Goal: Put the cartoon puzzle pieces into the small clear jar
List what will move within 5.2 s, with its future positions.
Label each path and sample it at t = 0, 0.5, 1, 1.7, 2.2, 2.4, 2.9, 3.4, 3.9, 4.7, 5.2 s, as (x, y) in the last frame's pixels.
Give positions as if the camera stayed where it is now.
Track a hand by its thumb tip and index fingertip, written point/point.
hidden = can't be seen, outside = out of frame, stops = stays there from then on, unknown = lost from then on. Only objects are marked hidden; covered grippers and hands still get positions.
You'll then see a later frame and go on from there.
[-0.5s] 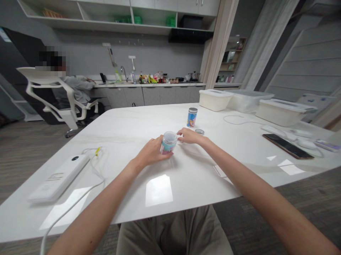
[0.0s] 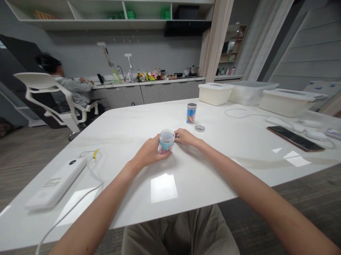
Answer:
small clear jar with teal label: (166, 142) (165, 141) (165, 141) (167, 142) (168, 142) (167, 141) (169, 142) (168, 142) (169, 143) (163, 136) (163, 135)
round silver jar lid: (199, 128) (199, 128) (199, 128) (199, 128) (199, 128) (199, 128) (199, 128) (199, 128) (199, 128) (198, 127) (180, 122)
small cartoon puzzle piece: hidden hidden hidden (181, 142) (179, 142) (178, 141) (171, 126) hidden hidden hidden hidden
small cartoon puzzle piece: hidden hidden hidden hidden (177, 132) (177, 132) (177, 132) (177, 132) (174, 124) hidden hidden
left hand: (171, 152)/(167, 140) (170, 152)/(166, 140) (170, 152)/(166, 139) (171, 153)/(168, 141) (172, 153)/(168, 140) (172, 153)/(168, 140) (172, 153)/(170, 140) (172, 153)/(168, 143) (173, 154)/(170, 143) (169, 144)/(162, 136) (169, 144)/(162, 134)
right hand: (173, 141)/(173, 140) (174, 143)/(174, 142) (176, 144)/(173, 142) (180, 135)/(175, 133) (181, 144)/(179, 142) (180, 140)/(179, 139) (175, 126)/(168, 125) (179, 133)/(176, 133) (174, 126)/(172, 127) (195, 129)/(197, 124) (180, 117)/(179, 116)

